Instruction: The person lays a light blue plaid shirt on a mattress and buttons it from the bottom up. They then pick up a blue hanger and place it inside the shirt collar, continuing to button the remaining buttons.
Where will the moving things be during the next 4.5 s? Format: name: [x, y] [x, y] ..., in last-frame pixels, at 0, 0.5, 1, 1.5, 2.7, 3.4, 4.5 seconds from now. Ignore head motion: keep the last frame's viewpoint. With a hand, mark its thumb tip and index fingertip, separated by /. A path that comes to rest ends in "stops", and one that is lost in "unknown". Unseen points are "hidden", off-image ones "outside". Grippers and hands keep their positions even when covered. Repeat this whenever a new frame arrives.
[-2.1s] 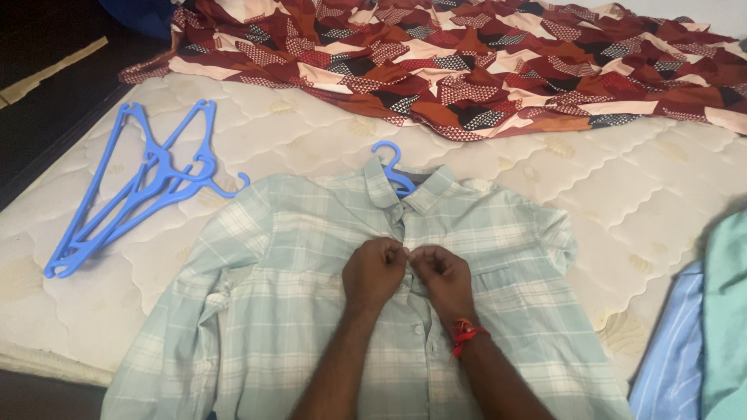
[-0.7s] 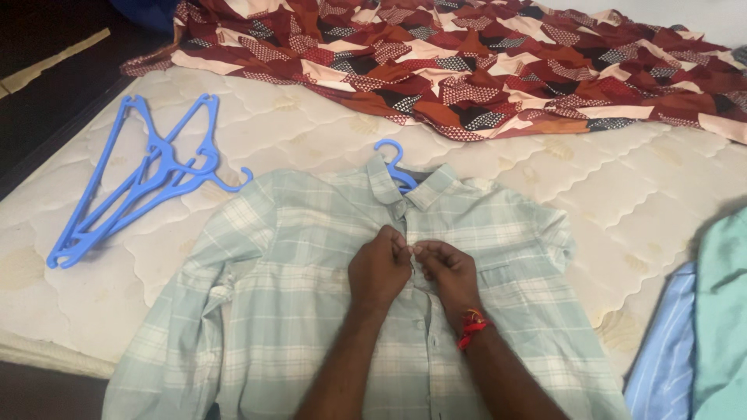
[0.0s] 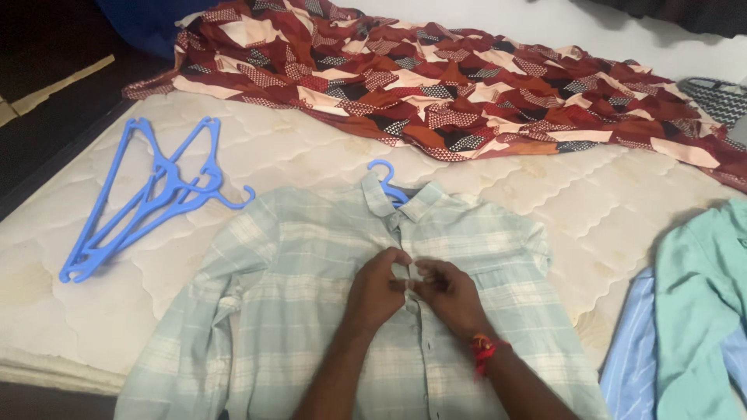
left hand: [405, 283]/[405, 262] [398, 303]/[401, 298] [411, 294]/[414, 289] [419, 302]/[420, 294] [420, 295]/[420, 289] [413, 297]/[413, 289] [418, 291]/[415, 289]
right hand: [415, 284]/[418, 264] [423, 307]/[429, 291] [444, 297]/[443, 300] [432, 295]/[432, 292] [428, 296]/[424, 292] [418, 304]/[417, 303] [423, 299]/[425, 290]

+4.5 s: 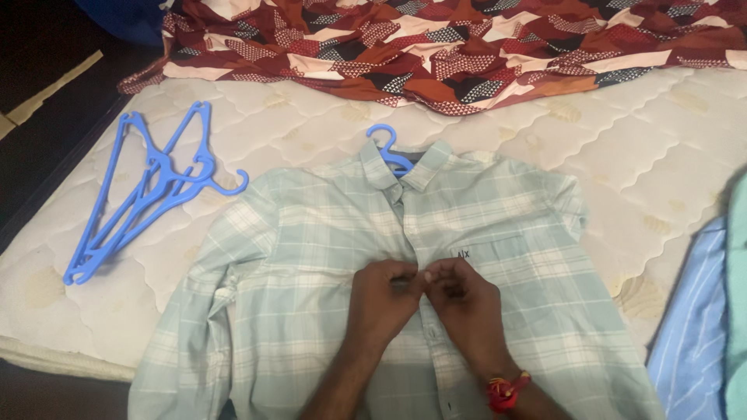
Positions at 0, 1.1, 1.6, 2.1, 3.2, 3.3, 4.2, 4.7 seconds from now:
left hand: [418, 273]/[416, 271] [420, 270]/[415, 262] [423, 271]/[416, 262] [421, 270]/[416, 262] [420, 272]/[415, 258] [420, 271]/[415, 256] [294, 230]/[290, 226] [269, 258]/[244, 252]
right hand: [426, 281]/[429, 271] [426, 278]/[431, 271] [433, 277]/[447, 280] [436, 275]/[453, 281] [432, 276]/[436, 271] [433, 275]/[436, 267] [563, 224]/[572, 221] [560, 248]/[573, 247]

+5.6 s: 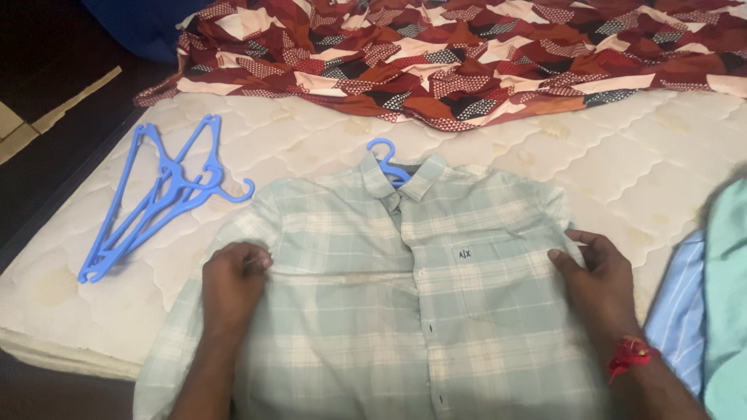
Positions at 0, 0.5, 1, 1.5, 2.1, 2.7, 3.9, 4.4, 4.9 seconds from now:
light blue plaid shirt: [420, 303] [422, 279] [423, 282] [424, 291] [424, 297] [424, 291] [421, 297] stops
left hand: [264, 263]/[265, 257] [260, 203]/[263, 203] [293, 189]/[288, 185] [326, 179]/[312, 164] [412, 263]/[405, 247] [415, 287]/[416, 262] [429, 331]/[424, 328] [409, 270]/[413, 262] [413, 277]/[414, 266]
right hand: [554, 253]/[566, 235] [562, 201]/[573, 187] [537, 190]/[557, 177] [535, 181]/[565, 151] [453, 254]/[473, 227] [424, 289]/[435, 257] [434, 286]/[440, 285] [422, 281]/[442, 267] [431, 275]/[435, 271]

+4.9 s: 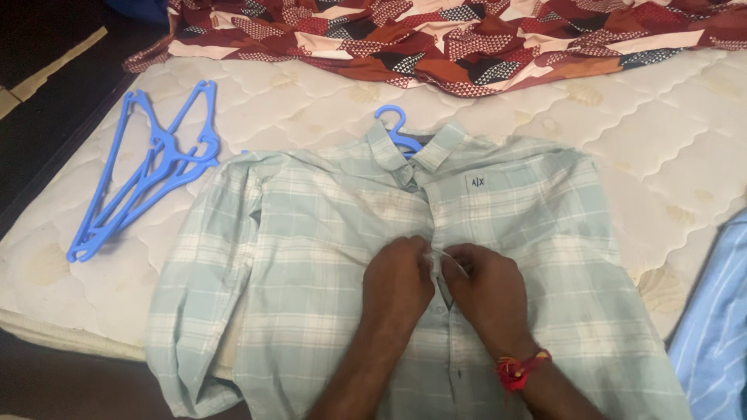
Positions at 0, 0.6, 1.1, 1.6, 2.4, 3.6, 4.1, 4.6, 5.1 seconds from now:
left hand: [424, 262]/[425, 250] [426, 261]/[426, 260] [430, 248]/[429, 250] [427, 249]/[428, 251] [432, 250]/[435, 256] [439, 251]/[434, 251] [435, 253]/[425, 242] [439, 242]/[430, 246] [441, 243]/[436, 216]
right hand: [444, 261]/[448, 255] [453, 253]/[452, 253] [447, 253]/[444, 248] [448, 260]/[442, 255] [440, 267]/[440, 249] [454, 258]/[476, 265] [453, 256]/[471, 264] [454, 255]/[458, 243] [437, 286]/[465, 292]

